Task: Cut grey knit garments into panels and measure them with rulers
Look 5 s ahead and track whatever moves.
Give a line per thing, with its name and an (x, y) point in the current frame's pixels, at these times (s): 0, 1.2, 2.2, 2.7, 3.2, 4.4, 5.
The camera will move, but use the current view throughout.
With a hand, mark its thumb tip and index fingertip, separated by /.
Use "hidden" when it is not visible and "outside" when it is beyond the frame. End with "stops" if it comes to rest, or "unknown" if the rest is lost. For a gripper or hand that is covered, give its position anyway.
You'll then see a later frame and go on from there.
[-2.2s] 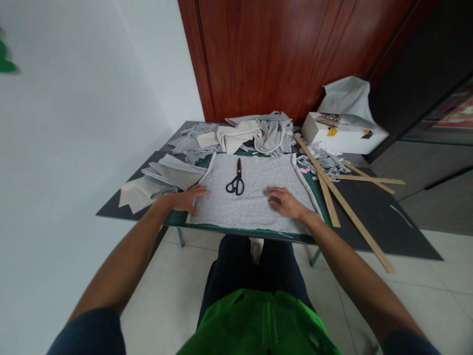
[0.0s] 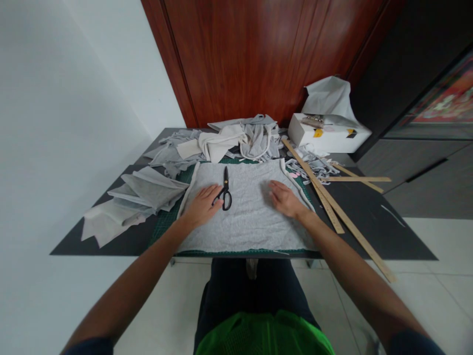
long wooden ruler: (328, 198) (326, 196) (315, 185) (303, 190) (278, 223) (263, 242) (262, 249)
left hand: (220, 200)/(223, 188) (208, 191)/(210, 185) (198, 204)/(203, 201) (197, 212)/(198, 204) (174, 228)/(183, 222) (165, 238)/(166, 236) (150, 247)/(164, 239)
right hand: (269, 194)/(264, 185) (307, 180)/(309, 177) (311, 184)/(313, 181) (293, 188)/(289, 182) (272, 223)/(265, 219) (257, 241)/(252, 239) (255, 247)/(248, 244)

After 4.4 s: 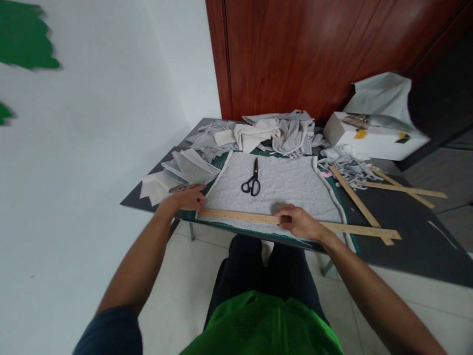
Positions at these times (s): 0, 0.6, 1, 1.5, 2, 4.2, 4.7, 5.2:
long wooden ruler: (291, 222) (291, 226) (288, 225) (285, 226) stops
pink tailor's chalk: (327, 175) (327, 175) (327, 175) (327, 175) (327, 175) (311, 177) (277, 218) (276, 214)
left hand: (199, 208)/(199, 207) (187, 212)/(198, 209) (192, 212)/(199, 209) (198, 211)/(201, 207) unknown
right hand: (280, 226)/(275, 223) (277, 230)/(271, 226) (275, 230)/(269, 226) (293, 222)/(288, 220) (323, 222)/(321, 226) (308, 175)/(311, 177) (278, 219)/(276, 222) (275, 219)/(272, 216)

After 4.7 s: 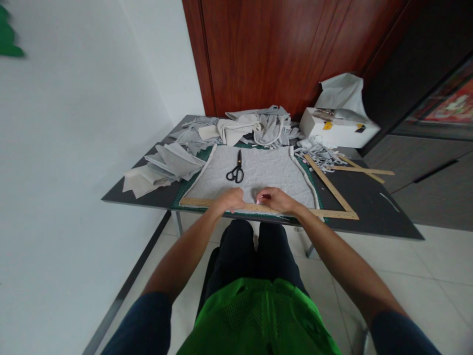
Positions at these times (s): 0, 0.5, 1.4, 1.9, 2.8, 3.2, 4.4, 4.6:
pink tailor's chalk: (259, 200) (257, 197) (259, 197) (259, 196) (258, 193) (259, 192) (264, 189) (301, 180)
left hand: (242, 206)/(239, 205) (254, 204)/(242, 199) stops
right hand: (259, 200)/(258, 204) (257, 202)/(254, 199) (258, 202)/(253, 196) (258, 201)/(254, 196) (258, 200)/(253, 193) (260, 198)/(254, 191) (265, 193)/(261, 186) (299, 184)/(298, 176)

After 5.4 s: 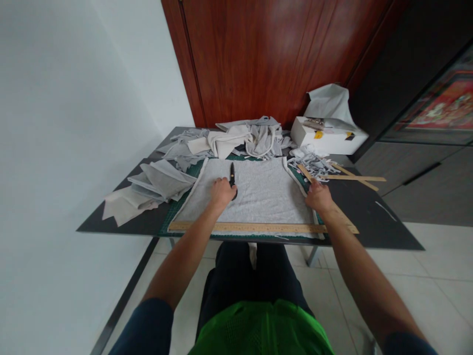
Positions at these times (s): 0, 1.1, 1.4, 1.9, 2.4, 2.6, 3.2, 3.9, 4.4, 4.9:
long wooden ruler: (262, 228) (262, 228) (262, 228) (262, 228) (274, 214) (277, 202) (273, 192) (288, 180) (279, 173) (277, 173)
black tailor's scissors: (232, 181) (240, 192) (240, 199) (239, 199) (233, 199) stops
pink tailor's chalk: hidden (284, 185) (282, 195) stops
left hand: (234, 186)/(228, 186) (234, 199)/(236, 197) (232, 204)/(237, 201) (233, 203)/(238, 200) (231, 189)/(233, 193) (226, 181)/(229, 185) (213, 181)/(214, 182) (205, 174)/(210, 173) (210, 176)/(215, 175) (199, 174)/(202, 168)
right hand: (310, 192)/(309, 182) (284, 190)/(282, 181) (280, 200)/(275, 198) (268, 230)/(261, 227) (272, 216)/(265, 216) (277, 204)/(270, 204) (278, 192)/(272, 192) (281, 183)/(277, 180) (270, 176)/(266, 174) (269, 176)/(264, 172)

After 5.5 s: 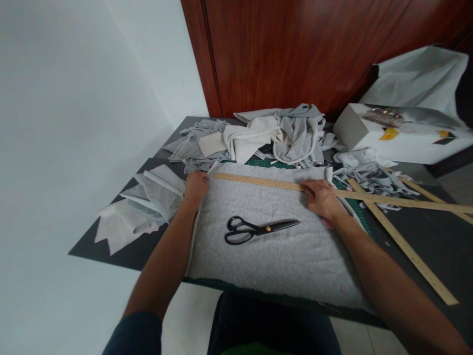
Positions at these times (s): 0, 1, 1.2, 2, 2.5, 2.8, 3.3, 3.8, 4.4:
long wooden ruler: (312, 188) (293, 187) (292, 187) (293, 187) (290, 187) (291, 187) (286, 184) (284, 182) (282, 182)
left hand: (205, 181)/(209, 178) (200, 179)/(206, 174) (199, 179)/(205, 175) (198, 177)/(204, 175) (200, 177)/(204, 171) (206, 176)/(206, 176) (207, 175)/(206, 176) (207, 176)/(206, 176) (263, 184)/(269, 185)

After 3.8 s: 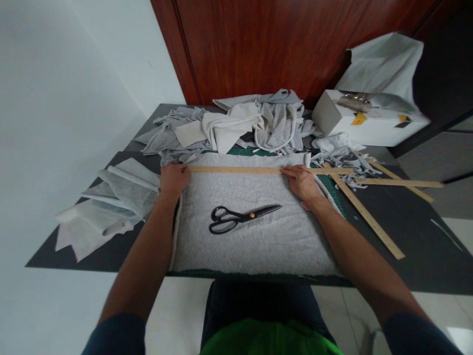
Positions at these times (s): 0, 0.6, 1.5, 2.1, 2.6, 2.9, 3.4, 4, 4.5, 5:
pink tailor's chalk: (304, 206) (304, 206) (305, 205) (305, 207) (280, 169) (261, 161) (258, 164) (259, 163) (259, 163) (257, 169)
left hand: (186, 169)/(186, 170) (245, 174)/(252, 175) (248, 177)/(252, 176) stops
right hand: (288, 174)/(278, 173) (287, 175)/(277, 172) (302, 202)/(301, 202) (303, 206)/(303, 206) (276, 171)/(280, 171) (261, 159)/(259, 159) (260, 166)/(257, 171) (260, 163)/(255, 162) (259, 162)/(255, 161) (258, 171)/(255, 169)

